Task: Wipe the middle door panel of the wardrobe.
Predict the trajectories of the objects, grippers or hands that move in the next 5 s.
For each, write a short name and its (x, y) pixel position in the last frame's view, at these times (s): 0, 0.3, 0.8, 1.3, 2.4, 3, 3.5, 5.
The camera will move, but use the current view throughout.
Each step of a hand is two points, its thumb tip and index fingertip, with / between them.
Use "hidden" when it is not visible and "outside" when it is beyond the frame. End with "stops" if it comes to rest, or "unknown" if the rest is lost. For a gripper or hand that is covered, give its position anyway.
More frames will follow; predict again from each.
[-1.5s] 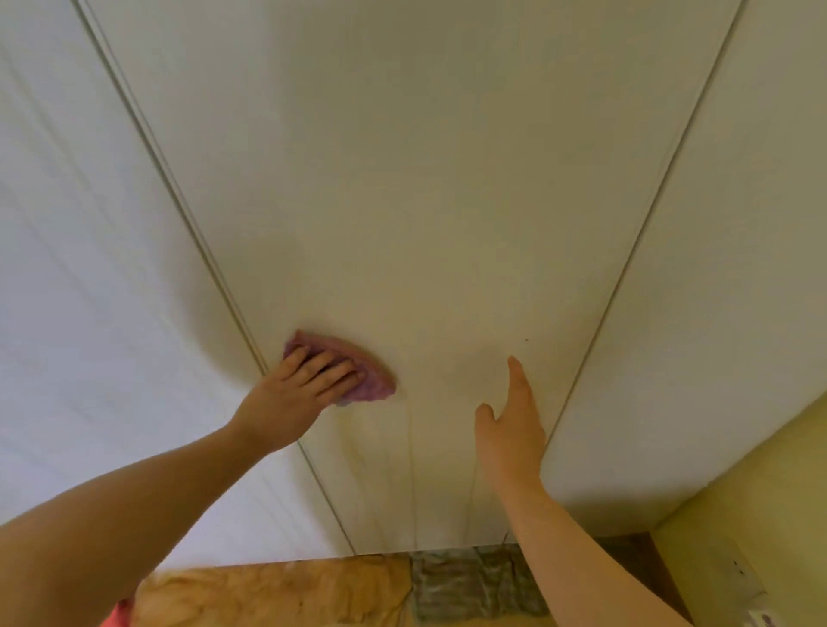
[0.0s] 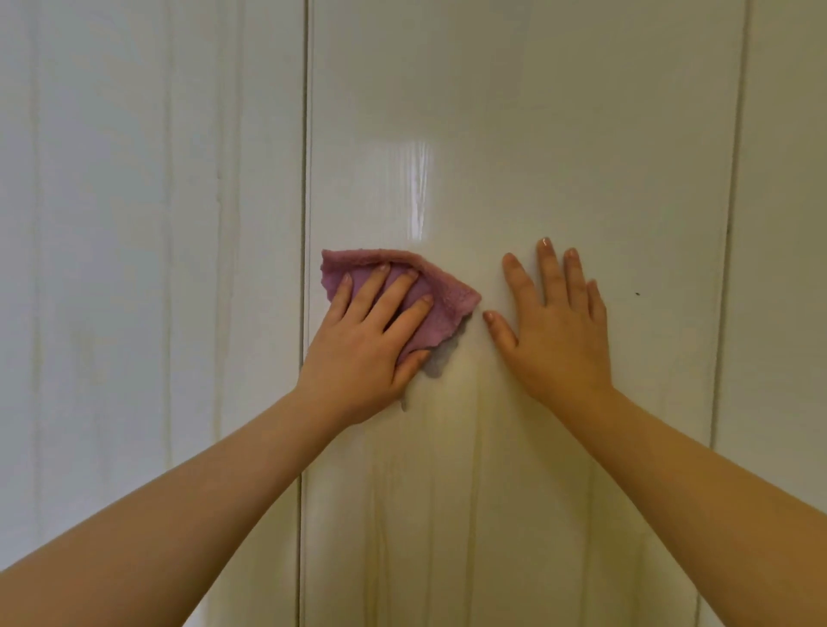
purple cleaning cloth: (398, 303) (380, 375) (413, 373) (413, 237) (475, 437) (477, 325) (536, 338) (617, 330)
left hand: (424, 345)/(417, 298) (390, 410)/(397, 358) (411, 419)/(437, 362) (410, 279)/(434, 232) (458, 482)/(492, 429) (489, 369)/(481, 325) (544, 380)/(542, 335) (549, 414)/(596, 354)
right hand: (489, 307)/(510, 254) (488, 308)/(509, 254) (491, 317)/(515, 240) (546, 308)/(543, 226) (646, 360)/(628, 289) (678, 380)/(655, 309) (720, 405)/(699, 330) (824, 458)/(779, 376)

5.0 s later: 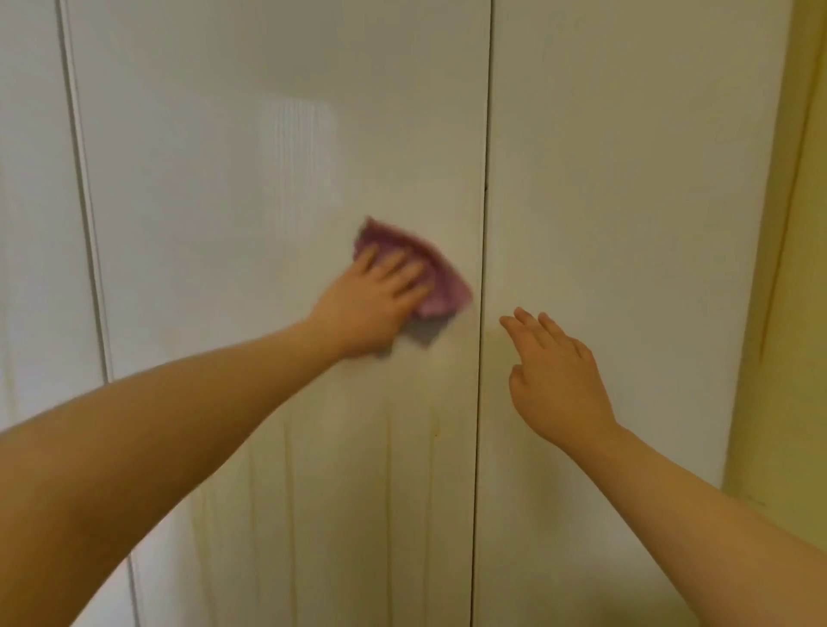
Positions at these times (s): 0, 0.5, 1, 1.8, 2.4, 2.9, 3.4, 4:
purple cleaning cloth: (412, 275) (431, 308) (441, 396) (423, 404) (387, 391) (351, 399) (240, 374) (147, 336)
left hand: (357, 350)/(398, 296) (415, 351)/(433, 322) (387, 445)/(427, 413) (371, 453)/(413, 410) (332, 456)/(375, 412) (311, 433)/(336, 420) (232, 425)/(258, 388) (159, 375)/(172, 333)
right hand: (520, 359)/(502, 302) (521, 366)/(504, 311) (495, 382)/(476, 329) (468, 396)/(452, 343) (469, 414)/(467, 356) (461, 418)/(462, 360) (363, 389)/(333, 323) (297, 372)/(256, 315)

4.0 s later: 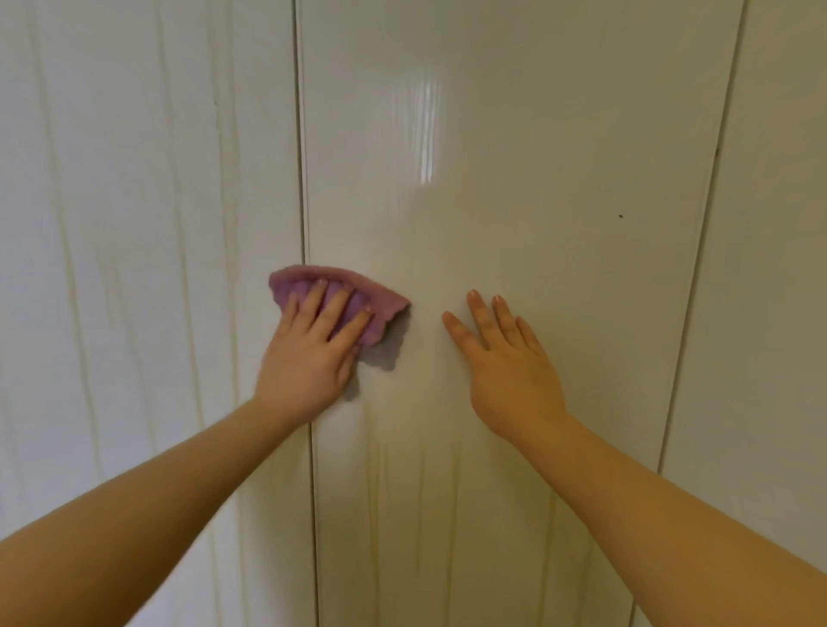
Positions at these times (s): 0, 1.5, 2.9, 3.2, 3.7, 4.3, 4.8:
purple cleaning cloth: (340, 308) (376, 419) (390, 415) (404, 394) (446, 444) (463, 440) (501, 428)
left hand: (349, 345)/(359, 306) (354, 453)/(387, 406) (417, 460)/(404, 407) (427, 432)/(410, 384) (465, 486)/(453, 435) (477, 475)/(466, 429) (525, 467)/(516, 415)
right hand: (484, 354)/(448, 293) (489, 410)/(463, 342) (518, 478)/(503, 403) (548, 493)/(533, 417) (572, 520)/(558, 442) (600, 504)/(596, 431) (654, 568)/(633, 483)

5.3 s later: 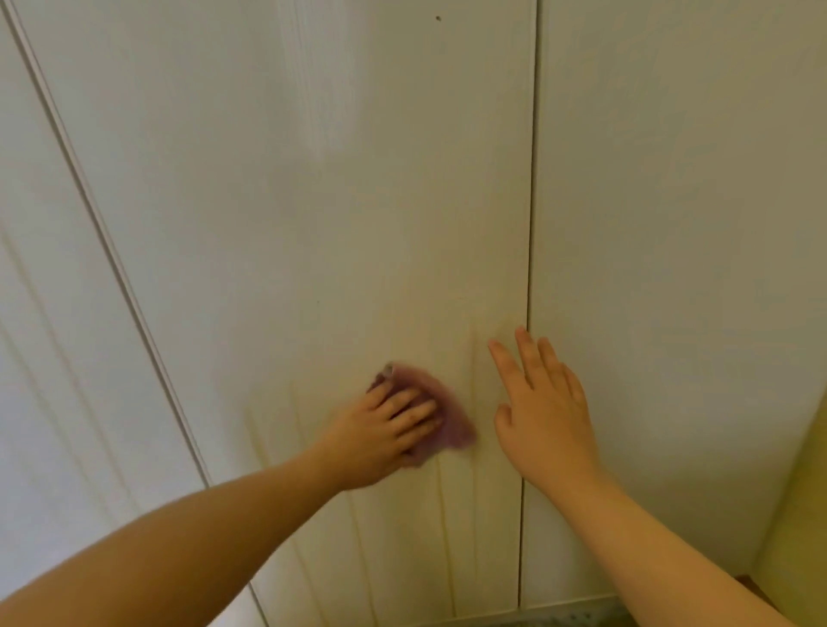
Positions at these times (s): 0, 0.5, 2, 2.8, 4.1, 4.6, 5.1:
purple cleaning cloth: (423, 411) (421, 351) (458, 453) (471, 465) (293, 406) (277, 405) (307, 424)
left hand: (413, 441)/(425, 401) (423, 382)/(437, 337) (445, 489)/(449, 447) (455, 498)/(456, 461) (309, 448)/(306, 402) (293, 445)/(293, 401) (308, 474)/(317, 425)
right hand: (503, 391)/(496, 320) (508, 415)/(491, 354) (518, 409)/(513, 337) (530, 417)/(523, 349) (412, 451)/(389, 390) (391, 427)/(371, 362) (380, 432)/(378, 370)

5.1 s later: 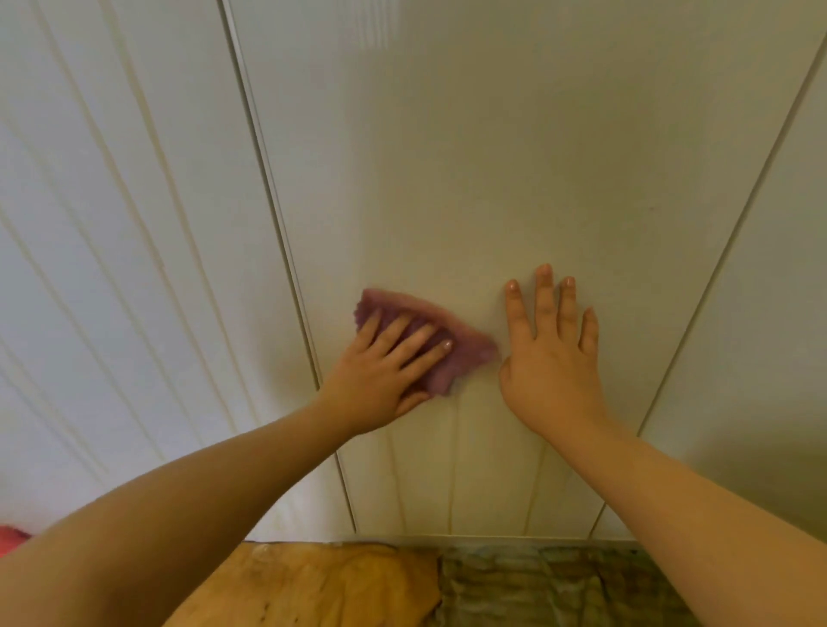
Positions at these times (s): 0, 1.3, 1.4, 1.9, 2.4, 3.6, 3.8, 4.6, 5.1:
purple cleaning cloth: (421, 340) (383, 338) (408, 367) (435, 440) (432, 420) (393, 492) (399, 442) (394, 503) (394, 502)
left hand: (422, 390)/(430, 342) (420, 365)/(390, 321) (438, 393)/(418, 349) (458, 478)/(445, 439) (469, 434)/(441, 400) (417, 513)/(399, 477) (431, 464)/(409, 427) (420, 502)/(384, 482) (361, 476)/(377, 468)
right hand: (518, 358)/(516, 291) (528, 361)/(524, 289) (525, 358)/(524, 287) (556, 445)/(560, 375) (511, 478)/(529, 417) (463, 496)/(485, 446) (462, 503)/(480, 453) (464, 521)/(487, 471) (466, 519)/(493, 474)

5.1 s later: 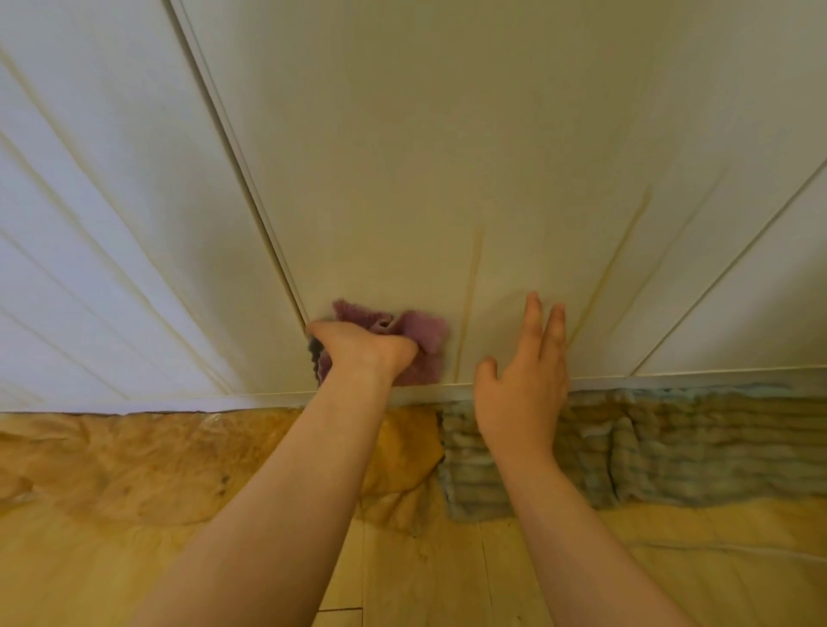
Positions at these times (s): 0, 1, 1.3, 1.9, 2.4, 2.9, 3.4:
purple cleaning cloth: (381, 343) (360, 238) (335, 240) (395, 265) (474, 256) (473, 335) (441, 359)
left hand: (329, 312)/(352, 294) (438, 253)/(360, 217) (413, 241)/(345, 198) (468, 292)/(417, 236) (515, 299)/(494, 225) (497, 367)/(481, 319) (465, 398)/(444, 363)
right hand: (490, 353)/(533, 285) (514, 377)/(563, 318) (513, 372)/(561, 311) (521, 365)/(568, 303) (534, 374)/(583, 317) (548, 400)/(590, 344) (568, 400)/(611, 344)

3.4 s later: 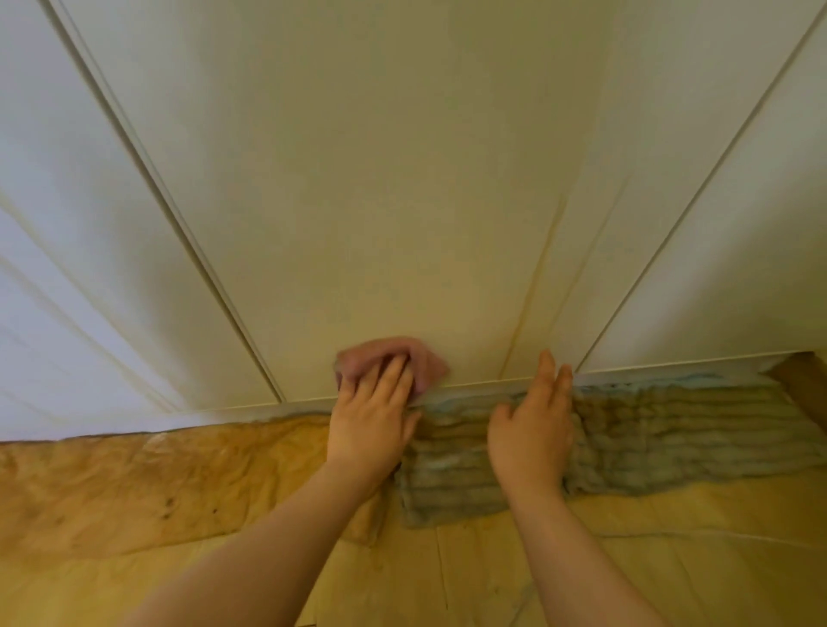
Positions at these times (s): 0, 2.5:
purple cleaning cloth: (390, 366) (439, 382)
left hand: (414, 403)/(394, 369) (429, 409)/(424, 396)
right hand: (509, 400)/(547, 344) (583, 425)/(629, 375)

